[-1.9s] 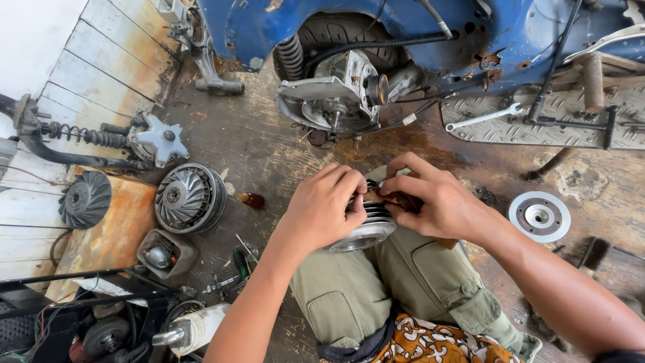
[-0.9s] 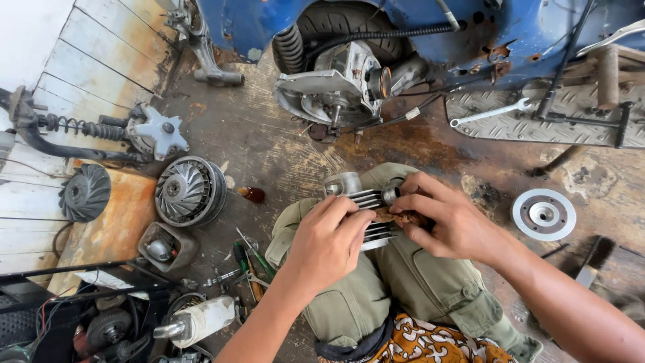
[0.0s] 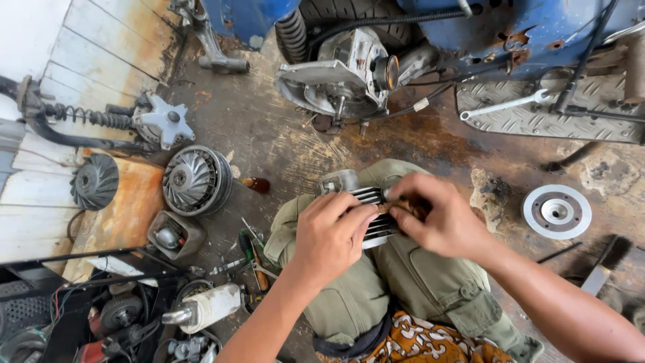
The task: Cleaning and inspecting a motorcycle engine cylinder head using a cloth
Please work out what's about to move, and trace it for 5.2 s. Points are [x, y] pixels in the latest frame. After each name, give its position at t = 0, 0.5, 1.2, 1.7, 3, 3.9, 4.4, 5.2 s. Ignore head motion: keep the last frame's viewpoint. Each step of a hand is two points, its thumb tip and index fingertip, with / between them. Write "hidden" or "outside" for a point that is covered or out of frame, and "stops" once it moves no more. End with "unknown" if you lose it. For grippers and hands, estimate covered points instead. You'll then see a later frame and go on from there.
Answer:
finned metal engine cylinder: [369, 210] [368, 205] [361, 208] [355, 208] stops
brown cloth rag: [411, 208] [446, 190] [447, 193] [449, 197] [429, 202] [421, 212] [408, 215] [402, 198]
left hand: [374, 209]/[375, 211] [385, 233]/[378, 203] [379, 230]/[376, 205] [379, 229]/[372, 205] [382, 231]/[355, 201] [385, 238]/[345, 179] stops
right hand: [396, 218]/[391, 199] [393, 216]/[391, 214] [388, 212]/[381, 212] [390, 204]/[378, 206] [419, 193]/[411, 176] [406, 172]/[396, 163] [404, 196]/[384, 175] [400, 205]/[380, 174]

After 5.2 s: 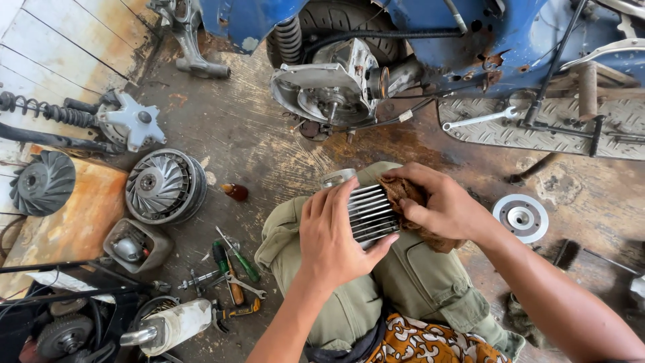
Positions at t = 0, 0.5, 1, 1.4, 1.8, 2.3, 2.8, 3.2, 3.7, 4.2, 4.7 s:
brown cloth rag: [407, 200] [405, 204] [422, 228] [430, 215] [410, 201] [407, 204] [430, 216] [430, 218] [415, 209] [415, 210] [411, 206]
left hand: [392, 236]/[356, 178] [391, 235]/[359, 183] [392, 233]/[362, 184] [394, 234]/[362, 186] [394, 234]/[363, 186] [392, 234]/[362, 189] [394, 236]/[364, 192] [391, 234]/[358, 184] [384, 231]/[351, 181] stops
right hand: [405, 206]/[385, 175] [397, 209]/[385, 189] [390, 187]/[385, 191] [426, 175]/[406, 175] [403, 220]/[391, 186] [397, 210]/[389, 189] [416, 164]/[406, 178] [422, 174]/[408, 175] [394, 212]/[400, 194] [393, 211]/[396, 201] [391, 205]/[395, 195]

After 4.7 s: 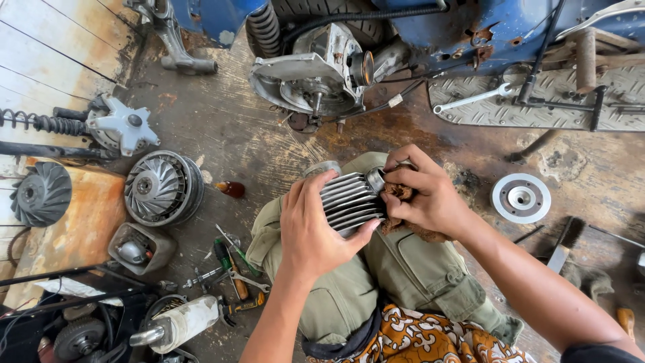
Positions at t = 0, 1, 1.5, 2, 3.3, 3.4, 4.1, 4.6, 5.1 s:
brown cloth rag: [401, 196] [400, 193] [400, 193] [402, 192] [405, 193] [405, 193] [410, 194] [402, 208] [401, 211]
right hand: [381, 196]/[385, 186] [376, 194]/[385, 185] [376, 194]/[385, 186] [382, 194]/[390, 186] [381, 191]/[388, 188] [382, 191]/[389, 189] [397, 197]/[389, 172] [390, 188]/[380, 193] [391, 188]/[377, 192]

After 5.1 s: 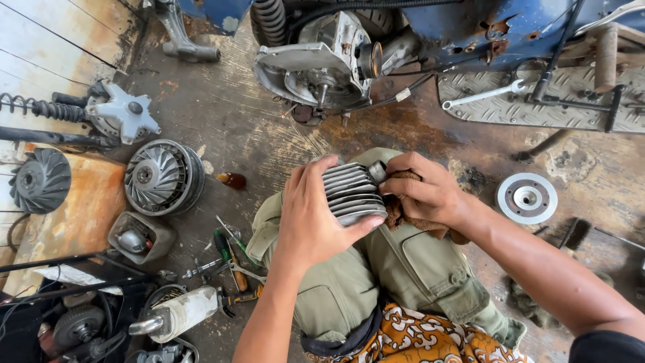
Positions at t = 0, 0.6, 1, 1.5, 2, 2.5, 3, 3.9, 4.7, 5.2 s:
brown cloth rag: [405, 210] [403, 213] [404, 208] [402, 206] [411, 193] [412, 215] [409, 205] [419, 213] stops
right hand: [395, 185]/[381, 190] [391, 186]/[381, 189] [386, 189]/[383, 184] [387, 188]/[382, 188] [386, 191]/[394, 170] [404, 179]/[398, 172] [389, 192]/[384, 188] [401, 190]/[384, 193] stops

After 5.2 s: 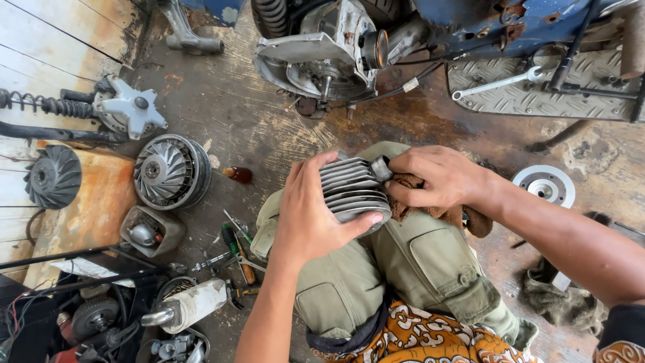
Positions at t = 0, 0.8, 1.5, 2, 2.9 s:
finned metal engine cylinder: [351, 189] [350, 187] [350, 190] [351, 189] [227, 200]
brown cloth rag: [417, 207] [451, 185] [455, 189] [454, 189] [426, 209]
left hand: [378, 222]/[335, 154] [377, 221]/[333, 155] [380, 222]/[336, 156] [379, 222]/[337, 156] [261, 218]/[181, 174]
right hand: [392, 189]/[385, 188] [388, 183]/[378, 185] [391, 184]/[385, 189] [388, 184]/[381, 185] [318, 156]/[330, 149]

